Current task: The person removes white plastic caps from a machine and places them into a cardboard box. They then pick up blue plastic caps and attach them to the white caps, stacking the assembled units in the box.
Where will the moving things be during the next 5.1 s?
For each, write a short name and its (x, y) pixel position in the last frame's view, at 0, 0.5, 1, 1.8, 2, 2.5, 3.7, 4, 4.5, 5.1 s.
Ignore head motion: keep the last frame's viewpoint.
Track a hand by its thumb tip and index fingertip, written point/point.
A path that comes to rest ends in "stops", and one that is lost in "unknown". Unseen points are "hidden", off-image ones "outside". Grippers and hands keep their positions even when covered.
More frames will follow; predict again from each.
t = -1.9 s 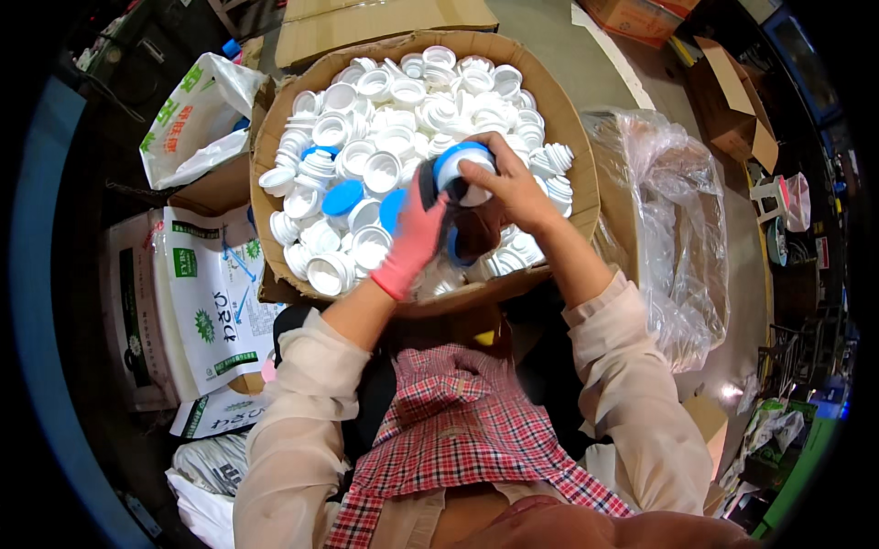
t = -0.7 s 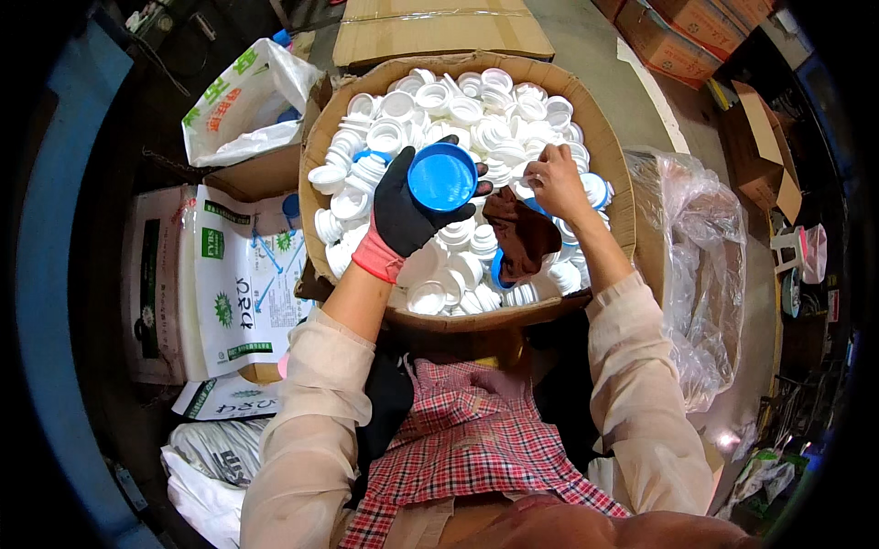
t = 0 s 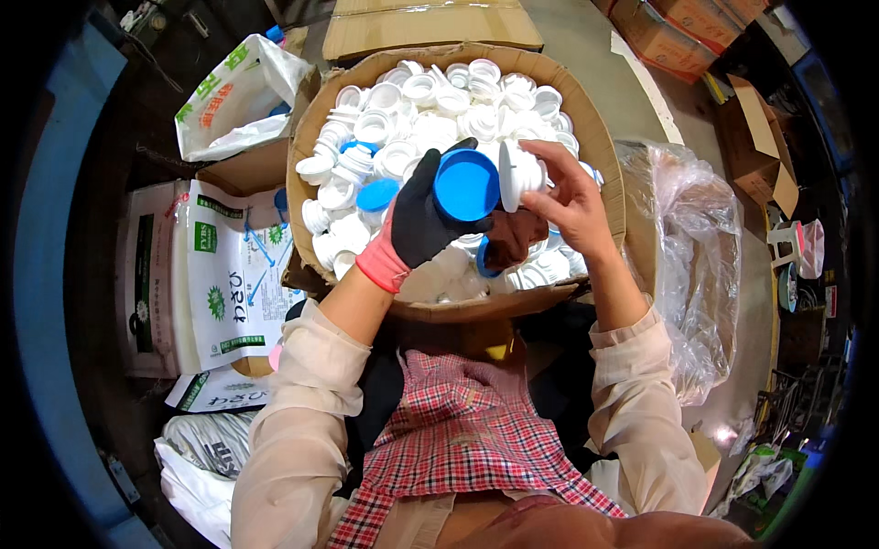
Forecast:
blue plastic cap: (466, 185) (459, 186) (460, 179) (501, 187) (504, 194) (474, 174) (447, 185) (443, 198) (455, 195) (506, 163)
white plastic cap: (521, 174) (480, 191) (480, 188) (504, 204) (508, 210) (475, 176) (469, 188) (468, 207) (476, 203) (517, 158)
left hand: (477, 199)/(471, 150) (489, 212)/(482, 156) (488, 204)/(482, 164) (487, 226)/(475, 177) (497, 236)/(481, 183) (450, 169)/(468, 165) (467, 205)/(461, 153) (451, 194)/(469, 162) (431, 177)/(475, 160) (400, 162)/(399, 144)
right hand: (523, 202)/(523, 150) (492, 221)/(485, 167) (487, 225)/(481, 170) (537, 135)/(512, 179) (535, 135)/(518, 184) (517, 159)/(502, 153) (466, 213)/(474, 160) (456, 233)/(467, 178) (467, 235)/(483, 174) (507, 176)/(523, 141)

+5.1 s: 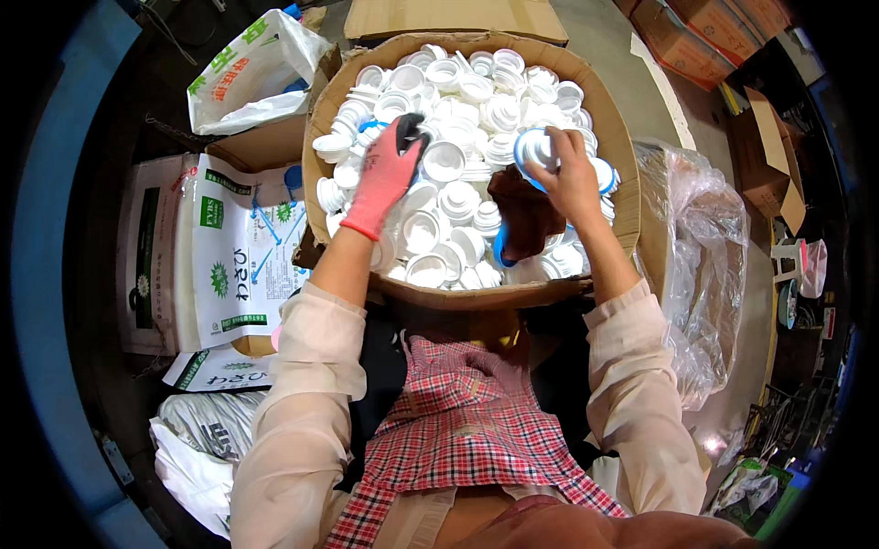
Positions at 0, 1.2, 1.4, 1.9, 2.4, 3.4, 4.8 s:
blue plastic cap: hidden (423, 155) (439, 151) (443, 158) (463, 170) (458, 169) (487, 172)
white plastic cap: hidden (512, 156) (525, 161) (528, 152) (486, 182) (476, 182) (490, 172)
left hand: (424, 144)/(423, 126) (379, 120)/(438, 117) (385, 122)/(456, 120) (396, 124)/(450, 110) (484, 198)/(473, 140) (472, 192)/(465, 137) (451, 155)/(457, 154)
right hand: (530, 167)/(548, 134) (527, 168)/(521, 124) (550, 181)/(536, 126) (568, 158)/(551, 131) (482, 225)/(484, 177) (499, 220)/(476, 177) (488, 156)/(492, 140)

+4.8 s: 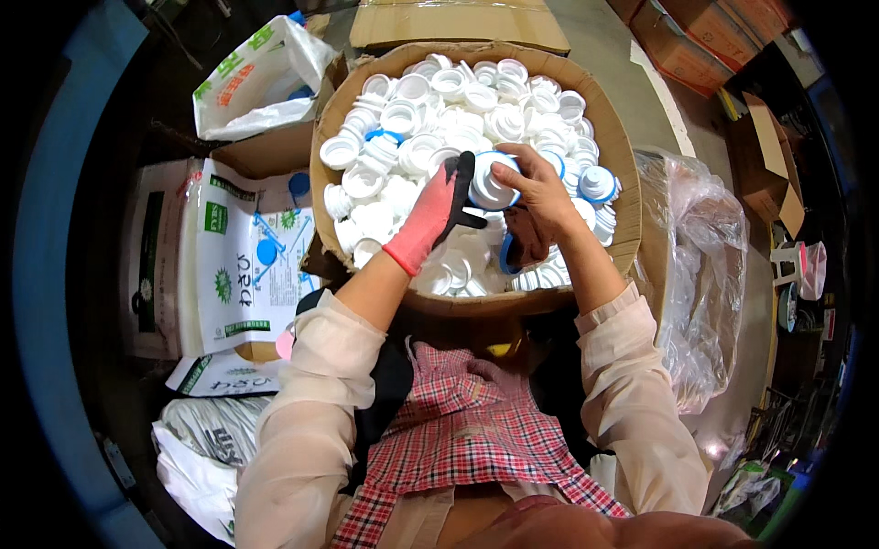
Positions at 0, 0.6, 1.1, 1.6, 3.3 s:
blue plastic cap: (490, 181) (492, 201) stops
smartphone in red case: hidden (275, 411) (335, 332) (333, 308) (288, 313)
left hand: (455, 164)/(461, 163) (163, 403)/(171, 390) (347, 335)/(343, 328) (329, 331)/(328, 328) (263, 312)/(282, 287)
right hand: (492, 166)/(496, 149) (557, 166)/(550, 171) (539, 230)/(524, 229) (430, 285)/(406, 279) (297, 314)/(289, 295)

